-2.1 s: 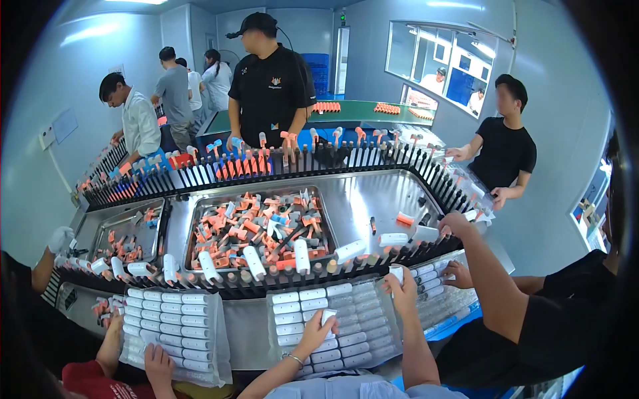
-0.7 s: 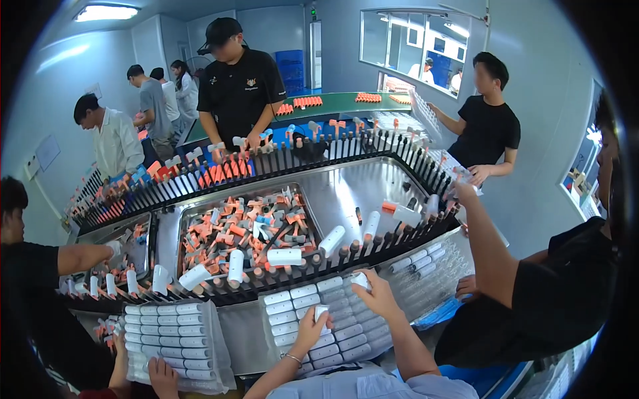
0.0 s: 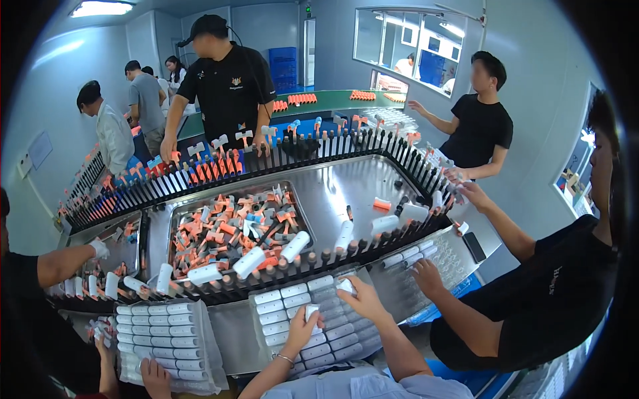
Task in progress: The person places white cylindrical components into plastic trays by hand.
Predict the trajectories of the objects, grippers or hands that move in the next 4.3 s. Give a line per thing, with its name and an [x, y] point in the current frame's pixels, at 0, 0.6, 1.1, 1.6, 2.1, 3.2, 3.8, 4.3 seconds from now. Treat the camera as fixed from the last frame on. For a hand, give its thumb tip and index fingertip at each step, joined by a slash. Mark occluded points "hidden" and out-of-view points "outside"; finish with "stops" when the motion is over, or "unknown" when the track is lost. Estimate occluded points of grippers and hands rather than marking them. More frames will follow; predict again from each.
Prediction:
white cylindrical component: [345, 286] [358, 294] [367, 290] [356, 295] [354, 293] hidden [305, 245] [305, 245]
white cylindrical component: [312, 313] [350, 298] [354, 295] [339, 304] [357, 286] [334, 297] [325, 293] [311, 221]
left hand: [318, 313]/[317, 310] [337, 306]/[336, 305] [349, 302]/[345, 299] [336, 303]/[334, 300] [337, 299]/[335, 300] [341, 303]/[339, 300] [329, 296]/[330, 296] [308, 231]/[294, 227]
right hand: [339, 293]/[343, 281] [355, 297]/[360, 285] [362, 293]/[365, 281] [351, 300]/[355, 287] [354, 297]/[356, 283] [346, 221]/[352, 212] [341, 269]/[340, 263] [338, 273]/[336, 268]

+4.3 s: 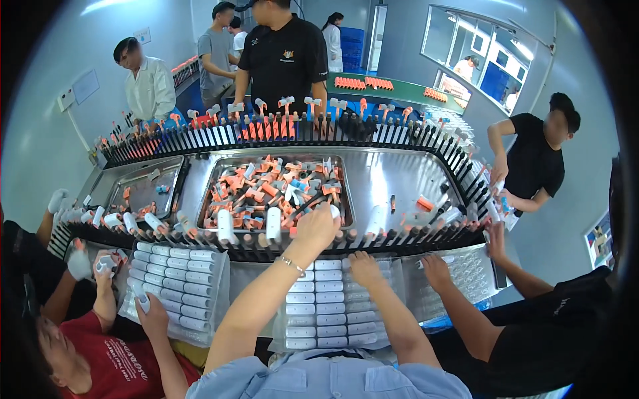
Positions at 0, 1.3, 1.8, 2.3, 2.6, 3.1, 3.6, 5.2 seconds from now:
white cylindrical component: [333, 211] [155, 219] [155, 219] [155, 219] [155, 219] hidden hidden hidden
white cylindrical component: hidden [303, 266] [305, 224] [270, 211] [241, 212] [192, 224] [192, 224] hidden
white cylindrical component: hidden hidden [323, 260] [389, 253] [433, 218] [379, 220] [334, 222] [334, 222]
white cylindrical component: hidden hidden hidden hidden hidden [299, 276] [286, 252] [258, 207]
white cylindrical component: hidden hidden hidden hidden hidden hidden [330, 256] [280, 196]
left hand: [336, 217]/[324, 210] [306, 269]/[302, 263] [309, 229]/[299, 223] [280, 210]/[264, 209] [251, 212]/[236, 205] [303, 278]/[301, 270] [290, 254]/[285, 249] [265, 208]/[249, 209]
right hand: [353, 266]/[353, 260] [320, 262]/[320, 257] [321, 265]/[326, 257] [382, 260]/[389, 245] [429, 224]/[437, 208] [376, 228]/[385, 210] [327, 270]/[329, 258] [293, 214]/[301, 203]

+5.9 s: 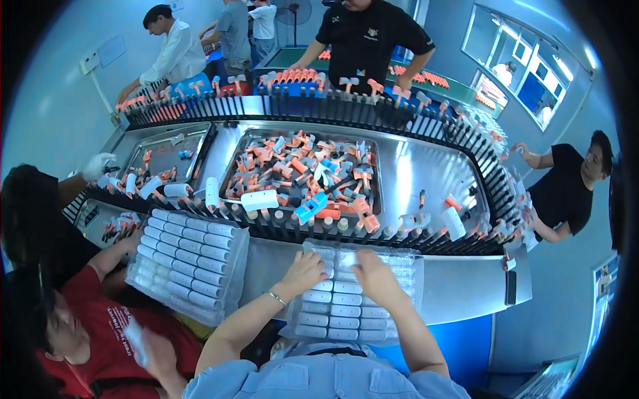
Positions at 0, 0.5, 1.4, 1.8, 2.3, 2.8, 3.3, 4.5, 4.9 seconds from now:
white cylindrical component: [321, 272] [265, 238] [261, 193] [219, 191] [219, 191] [219, 191] hidden hidden hidden
white cylindrical component: [346, 259] [303, 193] [213, 193] [213, 193] [213, 193] [213, 193] hidden hidden hidden
white cylindrical component: hidden hidden [350, 268] [318, 193] [262, 201] [262, 201] [262, 201] hidden hidden
white cylindrical component: hidden hidden hidden [323, 283] [326, 284] [307, 195] [260, 181] [163, 181] hidden
white cylindrical component: hidden hidden hidden hidden hidden [348, 275] [311, 196] [189, 189] [189, 189]
white cylindrical component: hidden hidden hidden hidden hidden hidden hidden [325, 251] [345, 202]
left hand: [326, 277]/[321, 270] [268, 235]/[270, 230] [271, 197]/[255, 187] [322, 296]/[325, 286] [323, 287]/[319, 279] [313, 197]/[296, 197] [269, 183]/[255, 182] [326, 263]/[328, 241] [336, 209]/[347, 194]
right hand: [354, 269]/[361, 256] [303, 205]/[312, 190] [356, 277]/[364, 268] [313, 203]/[328, 189] [338, 287]/[341, 282] [350, 287]/[358, 274] [311, 206]/[326, 201] [354, 288]/[353, 282] [375, 330]/[375, 321]

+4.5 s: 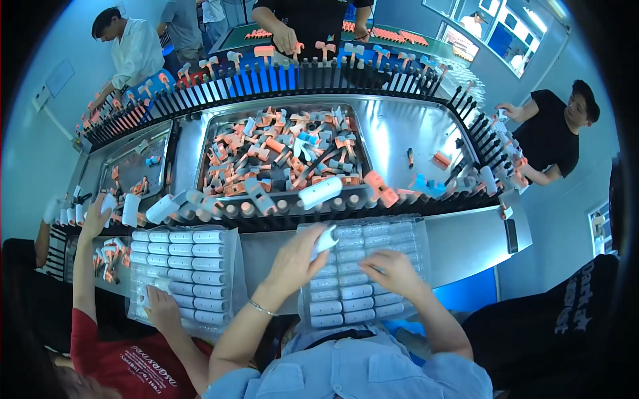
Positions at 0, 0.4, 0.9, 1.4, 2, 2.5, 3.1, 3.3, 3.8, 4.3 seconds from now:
white cylindrical component: [324, 240] [337, 184] [275, 184] [200, 203] [200, 203] [200, 203] hidden hidden hidden hidden
white cylindrical component: [384, 287] [387, 286] [388, 286] [348, 218] [263, 214] [181, 208] [181, 208] hidden hidden hidden
white cylindrical component: hidden hidden hidden hidden [329, 306] [344, 233] [275, 180] [256, 195] stops
white cylindrical component: hidden hidden hidden hidden hidden [387, 311] [383, 311] [387, 305] [362, 185] hidden
white cylindrical component: hidden hidden hidden hidden hidden hidden [328, 318] [328, 318] [331, 317] [287, 274]
left hand: [328, 253]/[326, 229] [328, 194]/[337, 174] [280, 196]/[270, 178] [329, 297]/[329, 289] [328, 312]/[327, 299] [345, 239]/[333, 230] [284, 181]/[264, 177] [278, 220]/[261, 207] [328, 325]/[330, 314] [291, 278]/[288, 268]
right hand: [362, 272]/[360, 266] [388, 305]/[386, 296] [392, 307]/[390, 294] [352, 222]/[364, 201] [237, 207]/[233, 174] [376, 294]/[378, 288] [387, 317]/[386, 306] [393, 313]/[392, 298] [373, 193]/[367, 175] [296, 218]/[295, 183]

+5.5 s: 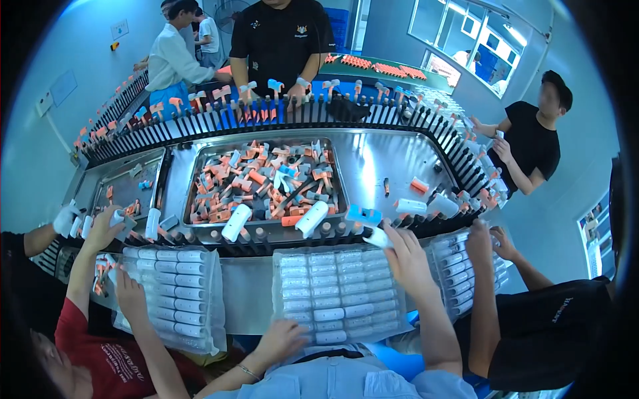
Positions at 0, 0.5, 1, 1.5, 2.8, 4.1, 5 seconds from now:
clear plastic tray: [337, 296] [337, 296] [337, 296] [337, 296] [337, 296] [349, 289] [354, 287]
white cylindrical component: [377, 237] [410, 214] [406, 210] [351, 211] [351, 211] hidden hidden
white cylindrical component: [329, 314] [329, 314] [332, 314] [325, 299] [312, 200] hidden hidden
white cylindrical component: [330, 337] [330, 337] [330, 337] [330, 337] [330, 337] [267, 285] [270, 293]
white cylindrical component: [358, 310] [358, 310] [358, 310] [358, 310] [358, 303] [413, 266] [419, 269]
left hand: [302, 340]/[303, 329] [308, 343]/[309, 330] [326, 322]/[326, 313] [325, 308]/[319, 293] [322, 205]/[304, 200] [285, 288]/[273, 284] [285, 293]/[279, 294]
right hand: [385, 253]/[386, 228] [408, 232]/[417, 217] [402, 217]/[407, 201] [363, 268]/[368, 252] [357, 313]/[358, 300] [403, 268]/[414, 263] [412, 275]/[411, 272]

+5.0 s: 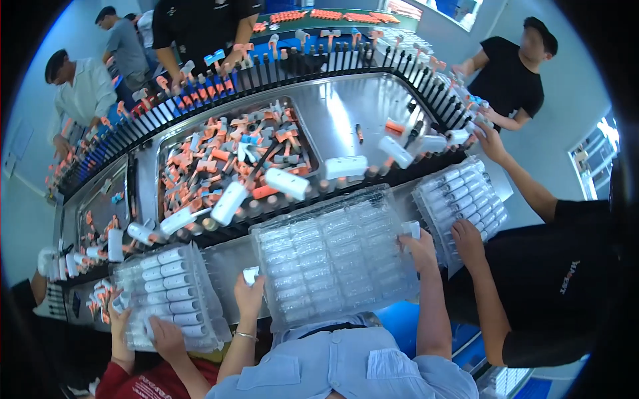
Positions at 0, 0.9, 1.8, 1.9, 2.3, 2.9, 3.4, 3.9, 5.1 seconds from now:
clear plastic tray: [334, 259] [482, 365] [544, 379] [534, 380] [523, 385] hidden hidden hidden hidden
white cylindrical component: [251, 275] hidden hidden hidden hidden [327, 243] [310, 252] [310, 250] [319, 239]
white cylindrical component: [410, 230] [517, 385] outside outside outside [518, 394] [375, 229] [373, 112] [344, 152]
left hand: [262, 275]/[257, 276] [319, 249]/[310, 240] [382, 217]/[372, 202] [380, 215]/[368, 199] [358, 216]/[343, 200] [337, 246]/[330, 238] [315, 252]/[316, 252] [315, 248]/[316, 253] [328, 235]/[327, 239]
right hand: [402, 238]/[401, 234] [513, 379]/[521, 374] outside outside outside [516, 397]/[537, 368] [364, 239]/[373, 214] [364, 116]/[377, 102] [348, 161]/[341, 147]

